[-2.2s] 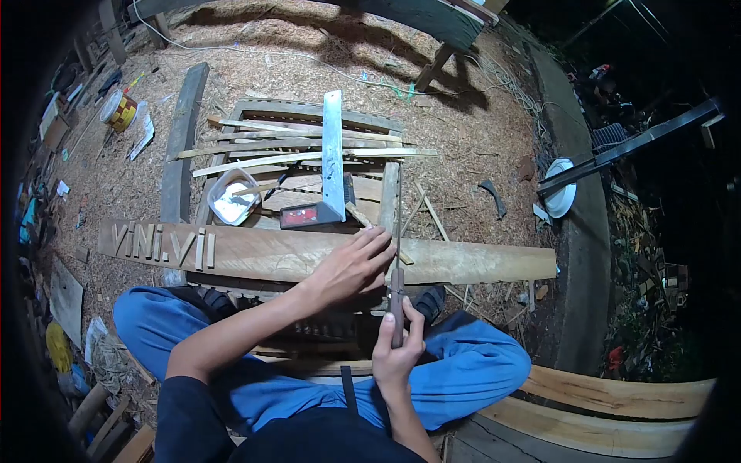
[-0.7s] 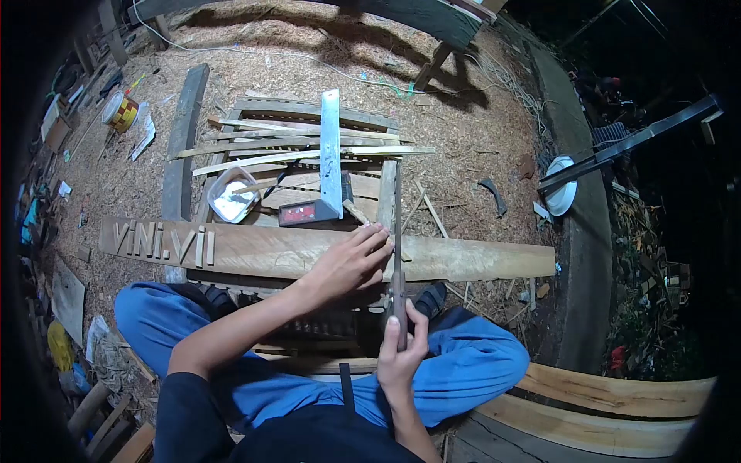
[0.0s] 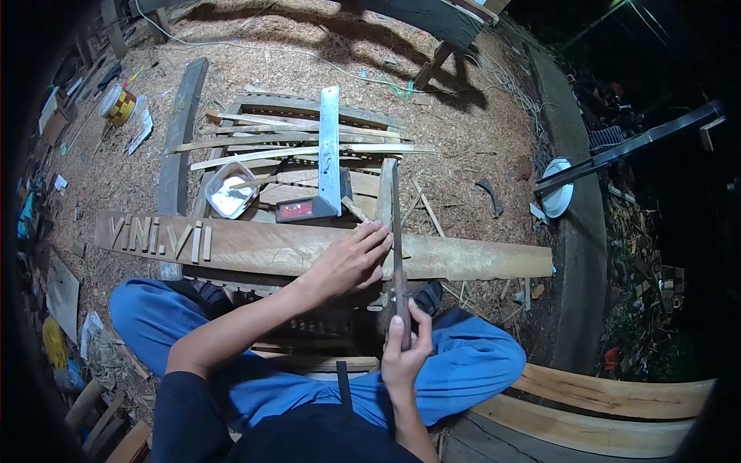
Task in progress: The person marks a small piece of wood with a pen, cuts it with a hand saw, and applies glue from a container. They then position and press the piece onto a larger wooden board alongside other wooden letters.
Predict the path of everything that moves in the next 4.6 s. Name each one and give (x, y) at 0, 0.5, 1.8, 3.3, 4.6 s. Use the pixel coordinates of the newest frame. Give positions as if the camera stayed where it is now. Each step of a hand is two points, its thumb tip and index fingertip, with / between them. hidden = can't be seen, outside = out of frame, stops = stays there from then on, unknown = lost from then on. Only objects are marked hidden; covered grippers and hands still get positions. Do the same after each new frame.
right hand: (396, 315)/(408, 299) (396, 318)/(407, 303) (396, 300)/(405, 286) (396, 307)/(405, 292) (391, 309)/(404, 294)

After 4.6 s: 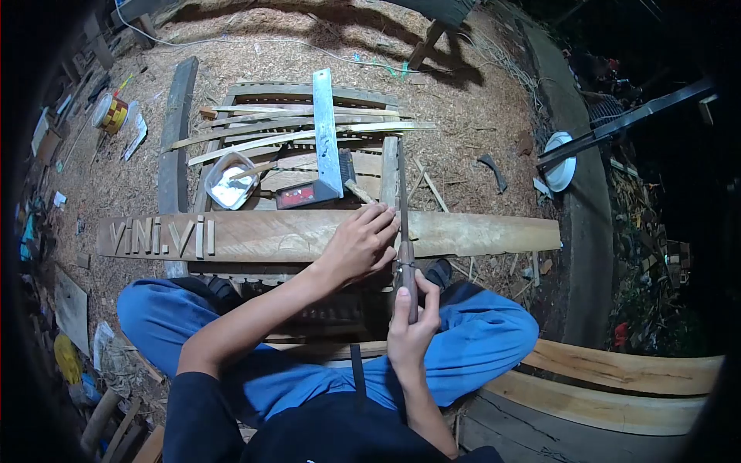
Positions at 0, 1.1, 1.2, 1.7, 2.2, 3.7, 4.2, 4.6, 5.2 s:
hand saw with brown handle: (404, 234) (407, 237) (406, 226) (408, 233) (408, 243) (405, 224) (407, 235) (413, 233) (436, 187)
left hand: (388, 248)/(396, 219) (392, 245)/(396, 213) (392, 247)/(395, 215) (393, 246)/(395, 213) (390, 244)/(395, 211) (390, 240)/(396, 215) (388, 239)/(395, 213) (390, 237)/(395, 213) (372, 220)/(384, 199)
right hand: (403, 288)/(414, 272) (414, 289)/(422, 273) (408, 280)/(417, 264) (408, 290)/(419, 275) (412, 298)/(422, 282) (406, 274)/(415, 260) (414, 291)/(423, 274) (424, 285)/(431, 269) (440, 252)/(450, 236)

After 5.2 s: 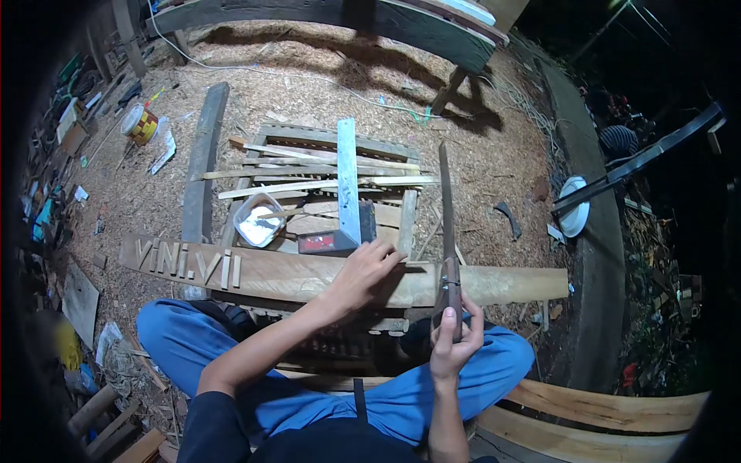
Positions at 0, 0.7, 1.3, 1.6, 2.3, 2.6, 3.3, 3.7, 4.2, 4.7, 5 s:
hand saw with brown handle: (449, 245) (346, 200) stops
thin wooden strip: (399, 260) (319, 237) (333, 260) (327, 271) (326, 267) (329, 263) (311, 257) (315, 265) (316, 275) (335, 273) (335, 275)
small wooden piece: hidden hidden hidden hidden hidden hidden (332, 241) (335, 254) (339, 253) (355, 244) (345, 250)
left hand: (389, 271)/(401, 253) (298, 242)/(308, 233) (322, 259)/(329, 251) (325, 274)/(326, 255) (316, 278)/(322, 252) (314, 278)/(322, 248) (305, 262)/(308, 238) (310, 269)/(316, 239) (310, 276)/(314, 255) (332, 283)/(338, 264) (319, 278)/(320, 261)
right hand: (449, 306)/(459, 291) (351, 249)/(352, 224) (350, 247)/(334, 221) (350, 257)/(332, 238) (338, 261)/(332, 247) (335, 258)/(332, 246) (336, 249)/(334, 232) (331, 258)/(324, 242) (338, 255)/(331, 237) (358, 245)/(355, 238) (346, 251)/(348, 237)

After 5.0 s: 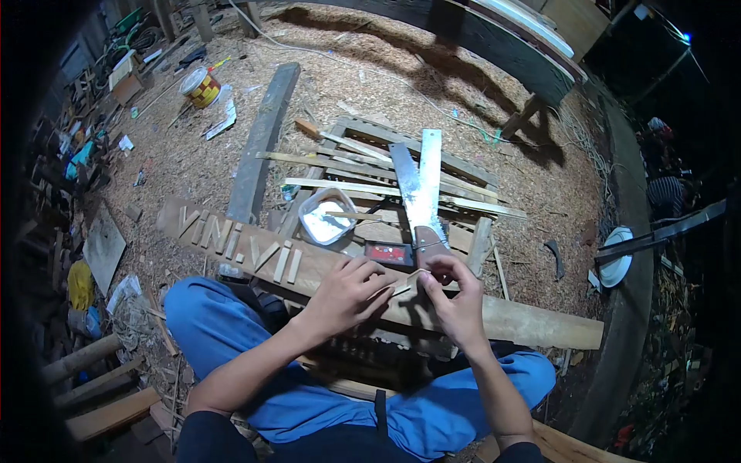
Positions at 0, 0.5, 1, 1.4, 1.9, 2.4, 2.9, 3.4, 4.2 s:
small wooden piece: (421, 271) (323, 259) (308, 261) (305, 258) (305, 258) (304, 258) (303, 261) (301, 262) (300, 270)
left hand: (388, 294)/(393, 277) (297, 256)/(300, 242) (276, 262)/(278, 246) (281, 262)/(285, 246) (283, 264)/(289, 247) (283, 264)/(287, 248) (284, 269)/(290, 251) (285, 272)/(287, 258) (284, 275)/(288, 259)
right hand: (424, 272)/(428, 258) (324, 262)/(327, 253) (316, 267)/(318, 247) (310, 264)/(316, 247) unknown

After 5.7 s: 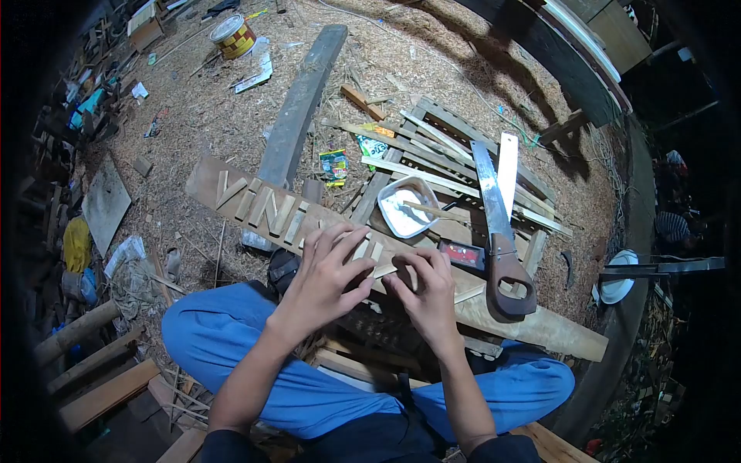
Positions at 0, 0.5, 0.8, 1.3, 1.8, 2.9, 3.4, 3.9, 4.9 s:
small wooden piece: (384, 270) (383, 271) (382, 272) (384, 270) (386, 271) (387, 256) (393, 253) (386, 259) (386, 258)

